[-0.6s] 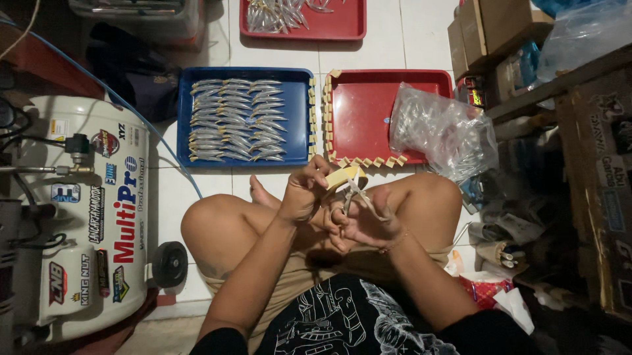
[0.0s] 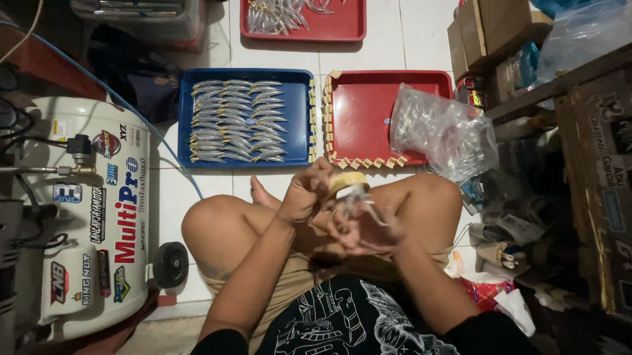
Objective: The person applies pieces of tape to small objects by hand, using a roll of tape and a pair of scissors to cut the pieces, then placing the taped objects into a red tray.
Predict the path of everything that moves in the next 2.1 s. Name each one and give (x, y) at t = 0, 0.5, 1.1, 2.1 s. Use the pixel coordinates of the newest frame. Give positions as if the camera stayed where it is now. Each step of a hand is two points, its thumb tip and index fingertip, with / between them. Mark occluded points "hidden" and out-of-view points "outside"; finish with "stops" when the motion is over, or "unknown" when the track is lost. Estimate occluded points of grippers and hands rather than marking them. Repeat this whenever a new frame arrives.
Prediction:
yellow masking tape roll: (347, 183) (317, 170) (301, 163) (343, 179)
small metal scissors: (361, 205) (364, 133) (368, 62) (390, 170)
small piece of yellow tape: hidden (330, 129) (346, 62) (351, 74)
left hand: (330, 185)/(324, 178) (303, 151)/(303, 138) (286, 142)/(288, 135) (319, 185)/(316, 185)
right hand: (374, 204)/(354, 209) (344, 138)/(359, 117) (351, 67)/(368, 71) (367, 168)/(374, 169)

